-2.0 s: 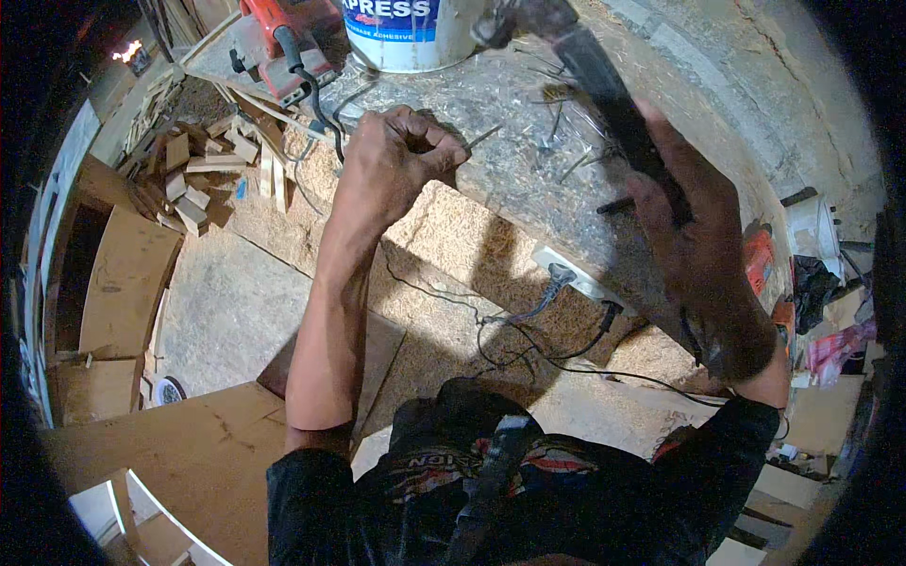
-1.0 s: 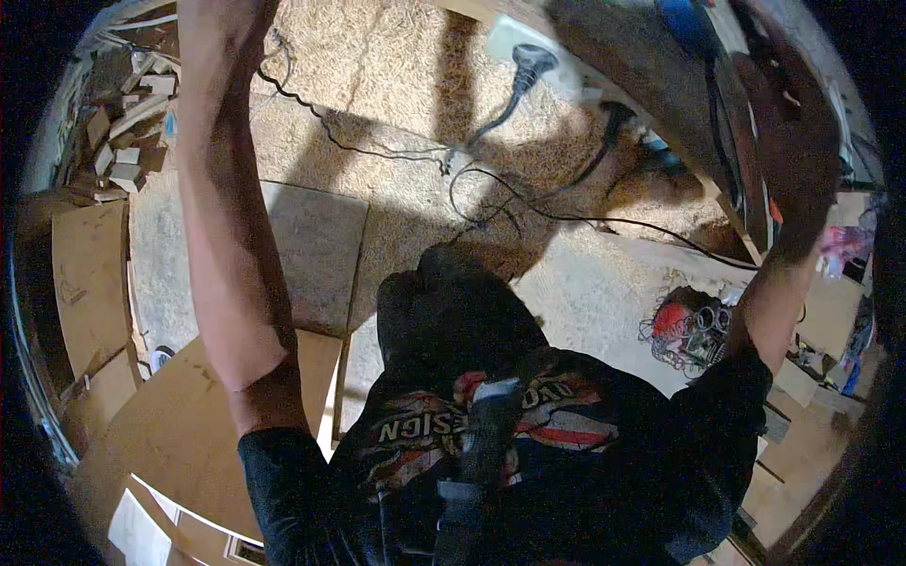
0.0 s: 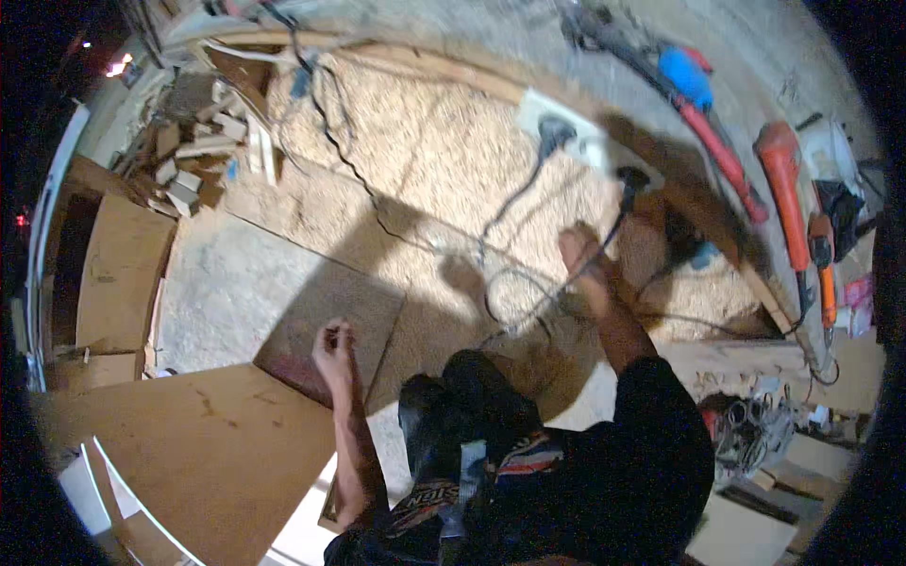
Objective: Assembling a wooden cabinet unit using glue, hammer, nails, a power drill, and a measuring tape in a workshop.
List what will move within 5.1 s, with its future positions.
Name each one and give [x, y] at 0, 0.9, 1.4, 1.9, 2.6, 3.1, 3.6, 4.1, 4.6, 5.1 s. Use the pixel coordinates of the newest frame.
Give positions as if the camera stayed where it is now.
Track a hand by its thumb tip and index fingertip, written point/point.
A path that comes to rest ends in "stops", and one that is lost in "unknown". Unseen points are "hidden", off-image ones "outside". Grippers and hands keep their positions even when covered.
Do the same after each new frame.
claw hammer with red and black handle: [668, 93] [668, 93] [668, 93] [782, 289] [398, 484] [327, 439] [384, 458] [323, 438] [383, 472] [360, 462]
long steel nail: hidden [407, 397] [337, 464] [297, 498] [287, 461] [287, 461] [287, 461] hidden hidden hidden
left hand: [346, 324]/[345, 321] [426, 403]/[422, 391] [310, 504]/[305, 508] [295, 492]/[293, 495] [282, 453]/[255, 460] [286, 450]/[257, 453] [285, 457]/[256, 467] [289, 455]/[259, 456] [288, 459]/[277, 456] [288, 464]/[279, 459]
right hand: [567, 246]/[567, 246] [665, 186]/[676, 150] [671, 24]/[671, 5] [769, 201]/[771, 155] [397, 486]/[382, 505] [356, 443]/[346, 453] [370, 455]/[360, 461] [354, 446]/[342, 445] [361, 458]/[349, 466] [342, 437]/[334, 445]

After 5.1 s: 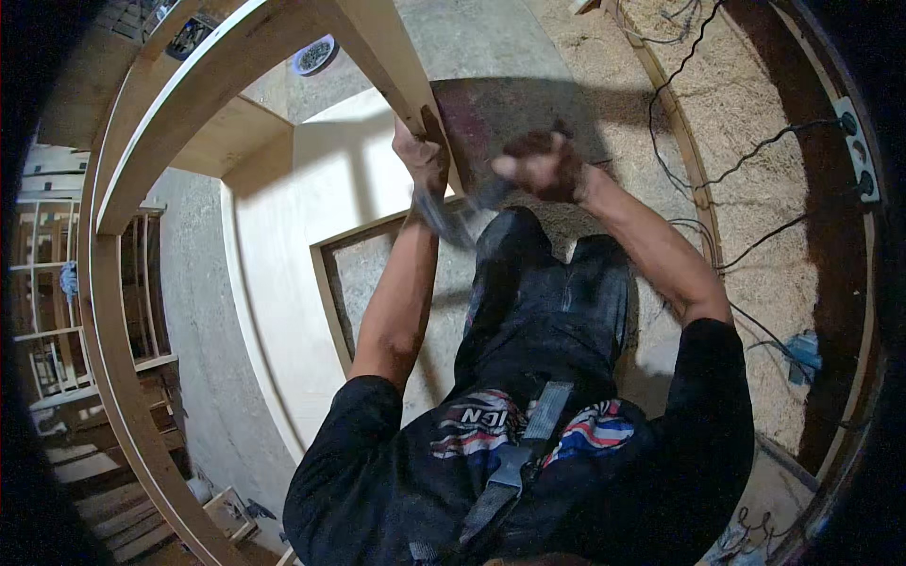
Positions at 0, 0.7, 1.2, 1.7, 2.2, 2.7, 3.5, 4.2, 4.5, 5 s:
claw hammer with red and black handle: [487, 192] [479, 146] [528, 211] [614, 287] [584, 248] [597, 240] stops
left hand: [431, 114]/[421, 108] [425, 114]/[421, 109] [425, 121]/[420, 121] [431, 121]/[423, 123] [395, 146]/[390, 147] [412, 137]/[402, 145] [413, 150]/[398, 145] [460, 137]/[446, 132] [470, 137]/[456, 132] [478, 141]/[466, 135]
right hand: [513, 149]/[502, 143] [507, 152]/[504, 143] [555, 210]/[545, 193] [614, 300]/[621, 287] [580, 252]/[588, 246] [811, 191]/[809, 174] unknown

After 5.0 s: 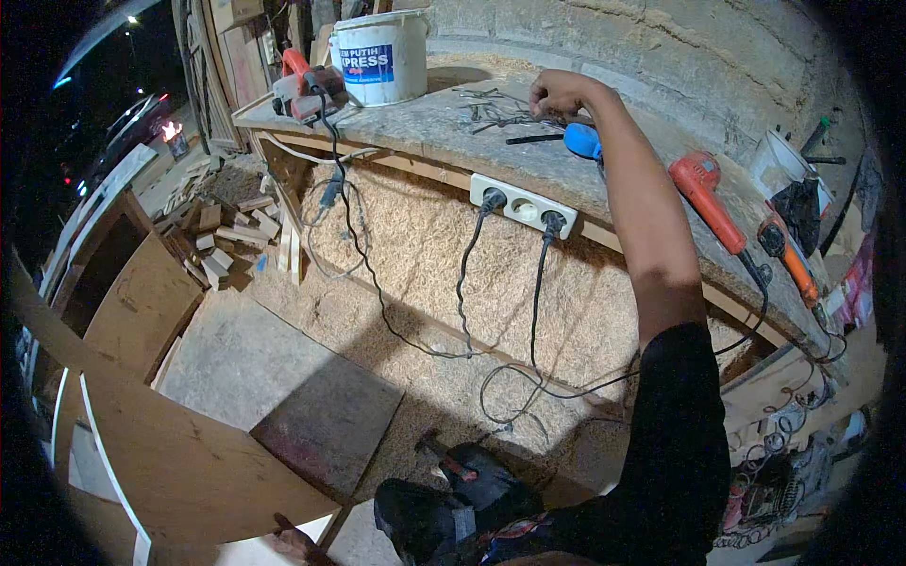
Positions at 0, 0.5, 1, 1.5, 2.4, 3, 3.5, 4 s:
claw hammer with red and black handle: [446, 457] [446, 457] [446, 457] [446, 457] [444, 446] [440, 433] [477, 456] [420, 462]
long steel nail: hidden [539, 100] [527, 102] [419, 319] hidden hidden hidden [359, 458]
left hand: [307, 478]/[297, 476] [314, 477]/[304, 475] [321, 478]/[312, 475] [383, 431]/[373, 415] outside [369, 531]/[365, 527] [351, 467]/[349, 465] [355, 466]/[352, 464]
right hand: [545, 111]/[540, 111] [535, 111]/[542, 114] [523, 105]/[533, 111] [413, 331]/[412, 319] [451, 462]/[452, 452] [454, 442]/[455, 440] [497, 483]/[494, 474] [431, 483]/[431, 473]

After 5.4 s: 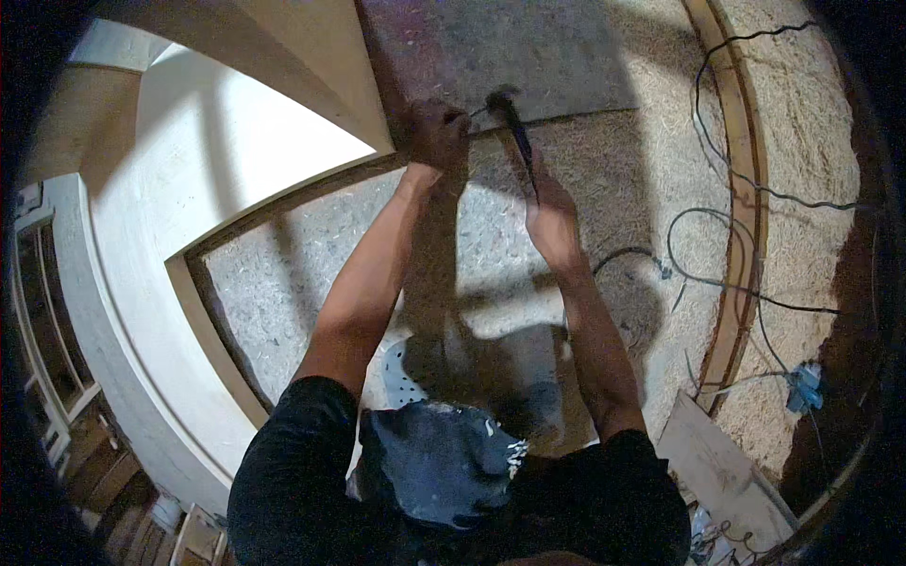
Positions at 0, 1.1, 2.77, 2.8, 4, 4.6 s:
claw hammer with red and black handle: [525, 153] [579, 239] [481, 219] [481, 168] [461, 159] [453, 142]
long steel nail: [474, 113] hidden [349, 136] [349, 136] [349, 136] hidden
left hand: [467, 122]/[461, 118] [404, 169]/[414, 156] outside outside outside outside
right hand: [531, 197]/[535, 158] [559, 276]/[582, 248] [547, 229]/[537, 203] [550, 202]/[543, 182] [526, 181]/[515, 176] [517, 169]/[512, 170]

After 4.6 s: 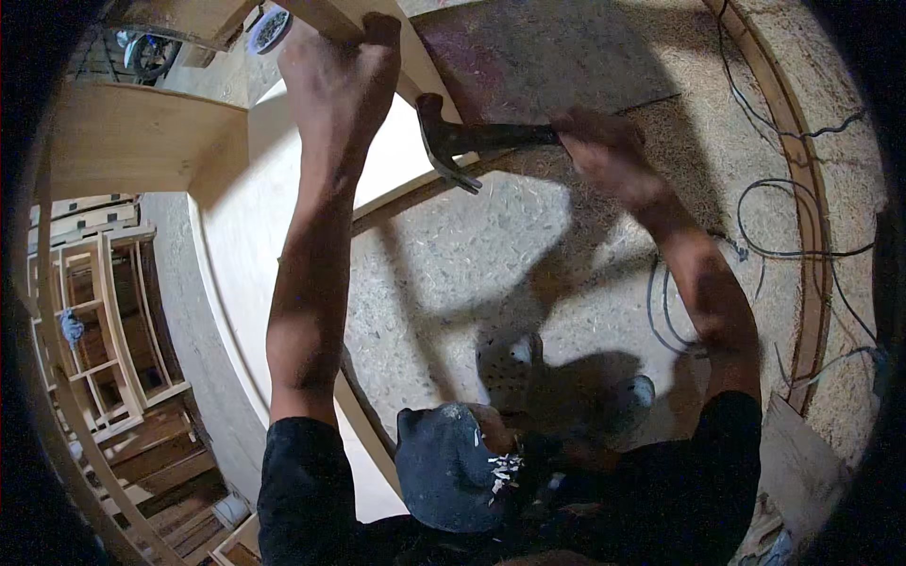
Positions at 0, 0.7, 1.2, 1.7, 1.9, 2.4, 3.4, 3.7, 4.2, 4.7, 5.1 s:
claw hammer with red and black handle: [512, 136] [567, 219] [540, 188] [522, 157] [537, 139] [528, 140] [761, 365] hidden hidden hidden hidden
left hand: [371, 24]/[360, 36] [382, 17]/[363, 19] [370, 18]/[363, 24] [373, 17]/[367, 21] [371, 18]/[364, 21] [370, 18]/[362, 28] [475, 243]/[461, 239] [432, 441]/[417, 443] unknown
right hand: [568, 152]/[565, 153] [554, 159]/[542, 154] [548, 162]/[540, 153] [543, 165]/[533, 137] [544, 182]/[540, 158] [545, 157]/[539, 149] [719, 372]/[726, 342] [723, 537]/[731, 529] unknown

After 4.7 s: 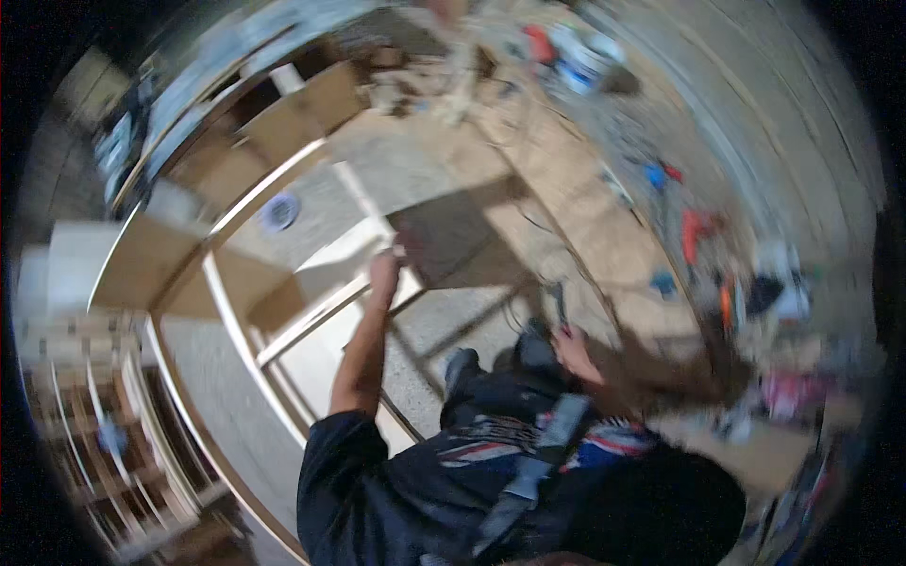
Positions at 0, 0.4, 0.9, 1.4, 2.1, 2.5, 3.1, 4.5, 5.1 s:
claw hammer with red and black handle: [562, 314] [641, 196] [699, 167] [692, 168] [692, 168] hidden hidden hidden hidden
blue tape measure: [655, 175] [655, 175] [655, 175] [653, 170] [651, 164] [487, 195] [388, 254] [431, 320] [416, 281]
black pencil: [638, 164] [638, 164] [638, 164] [636, 149] [648, 152] [507, 178] [385, 220] [307, 142] [302, 142]
left hand: [399, 261]/[397, 245] [393, 271]/[386, 245] [415, 285]/[395, 274] [524, 284]/[511, 284] [540, 234]/[528, 236] [495, 184]/[507, 186] [420, 245]/[379, 236] [436, 318]/[445, 323] [424, 275]/[430, 276]
right hand: [553, 328]/[556, 330] [622, 228]/[625, 226] [677, 185]/[686, 179] [634, 156]/[634, 150] [640, 166]/[646, 153] [510, 204]/[495, 188] [409, 240]/[414, 240] [329, 139]/[331, 136] [326, 137]/[328, 133]

